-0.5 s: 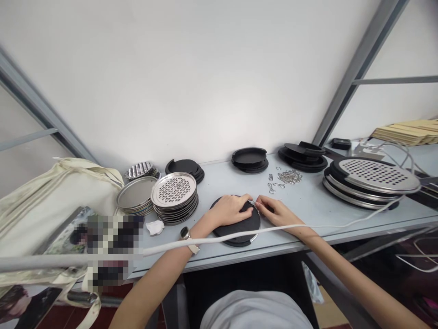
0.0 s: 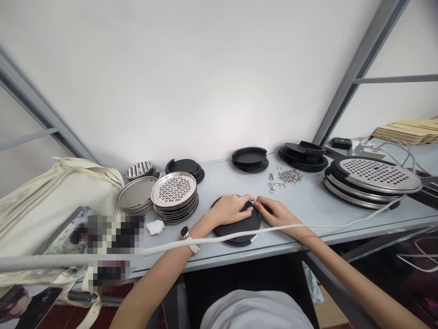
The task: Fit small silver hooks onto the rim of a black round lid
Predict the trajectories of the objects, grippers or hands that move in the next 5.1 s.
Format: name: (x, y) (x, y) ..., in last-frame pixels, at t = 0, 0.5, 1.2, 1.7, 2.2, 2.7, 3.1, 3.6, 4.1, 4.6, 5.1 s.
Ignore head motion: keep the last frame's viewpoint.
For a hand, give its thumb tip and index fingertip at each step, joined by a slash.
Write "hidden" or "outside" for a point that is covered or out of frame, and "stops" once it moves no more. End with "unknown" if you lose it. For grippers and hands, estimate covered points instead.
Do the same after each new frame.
small silver hook: (253, 202) (251, 199) (252, 202) (252, 203) (251, 203) (251, 202) (252, 201) (248, 199) (233, 185) stops
left hand: (252, 210)/(253, 202) (252, 209)/(253, 193) (253, 209)/(250, 203) (253, 211)/(252, 206) (252, 210)/(250, 208) (252, 210)/(249, 208) (252, 211)/(250, 205) (248, 204)/(247, 202) (234, 192)/(230, 190) (234, 194)/(234, 189) (233, 194)/(235, 190)
right hand: (255, 205)/(261, 213) (254, 199)/(255, 208) (254, 203)/(259, 212) (254, 204)/(258, 212) (254, 203)/(256, 211) (254, 202)/(256, 211) (254, 203)/(255, 210) (249, 199)/(252, 207) (236, 187)/(242, 192) stops

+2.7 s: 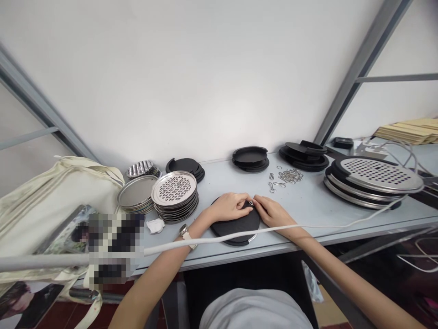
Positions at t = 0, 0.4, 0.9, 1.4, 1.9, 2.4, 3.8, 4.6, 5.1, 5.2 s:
small silver hook: (250, 201) (252, 200) (248, 198) (233, 184) (236, 187) (235, 186) (236, 188) stops
left hand: (252, 209)/(249, 207) (252, 210)/(250, 204) (248, 203)/(247, 201) (234, 191)/(230, 190) (234, 193)/(234, 188) (233, 193)/(235, 189) (234, 193)/(234, 186) stops
right hand: (254, 202)/(256, 210) (254, 202)/(255, 210) (249, 199)/(252, 206) (236, 186)/(242, 191) (237, 187)/(244, 191) (237, 187)/(243, 192) (239, 186)/(242, 193) (240, 189)/(245, 194) stops

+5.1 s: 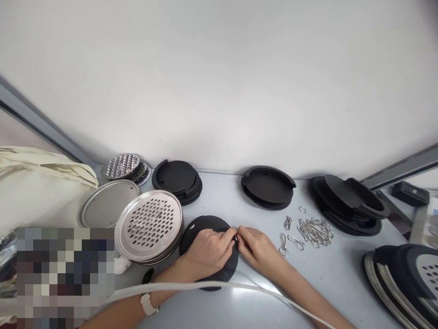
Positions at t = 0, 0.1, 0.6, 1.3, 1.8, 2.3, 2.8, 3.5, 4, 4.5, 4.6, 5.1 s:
small silver hook: (236, 237) (237, 237) (239, 238) (245, 254) (247, 244) (243, 233) (240, 233) (237, 231) (235, 233) stops
left hand: (232, 243)/(235, 236) (232, 243)/(236, 235) (229, 244)/(236, 241) (231, 242)/(235, 239) (232, 242)/(234, 239) (231, 242)/(230, 240) (230, 241)/(226, 239) stops
right hand: (239, 237)/(243, 245) (240, 237)/(242, 244) (240, 237)/(242, 243) (247, 243)/(249, 241) (251, 245)/(252, 245) (245, 236)/(248, 240) (243, 234)/(240, 235) (242, 235)/(241, 234) (240, 237)/(232, 231) (239, 237)/(234, 229) (239, 238)/(235, 232) (238, 242)/(234, 232)

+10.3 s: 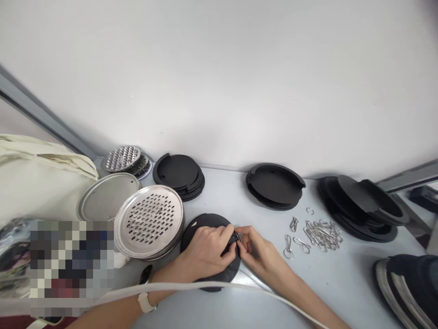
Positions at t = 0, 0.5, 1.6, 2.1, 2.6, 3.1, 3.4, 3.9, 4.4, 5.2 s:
right hand: (241, 244)/(236, 235) (241, 245)/(237, 239) (242, 238)/(235, 231) (242, 241)/(233, 230) (242, 243)/(235, 231) (240, 241)/(245, 245) (241, 241)/(247, 244) (242, 238)/(239, 234) stops

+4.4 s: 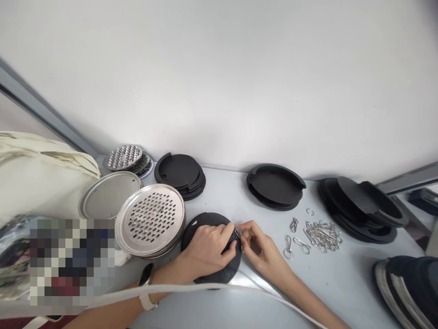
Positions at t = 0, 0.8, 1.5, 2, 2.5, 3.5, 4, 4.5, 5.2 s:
left hand: (233, 242)/(230, 238) (232, 242)/(230, 239) (232, 242)/(230, 238) (232, 243)/(233, 236) (233, 243)/(237, 233) (233, 242)/(237, 235) (232, 240)/(232, 238) (233, 247)/(232, 245) (233, 246)/(231, 239)
right hand: (243, 238)/(239, 232) (242, 239)/(239, 233) (240, 238)/(236, 237) (240, 240)/(237, 238) (240, 238)/(239, 236) (240, 238)/(239, 236) (243, 235)/(243, 236) (243, 234)/(248, 241) (240, 234)/(241, 238)

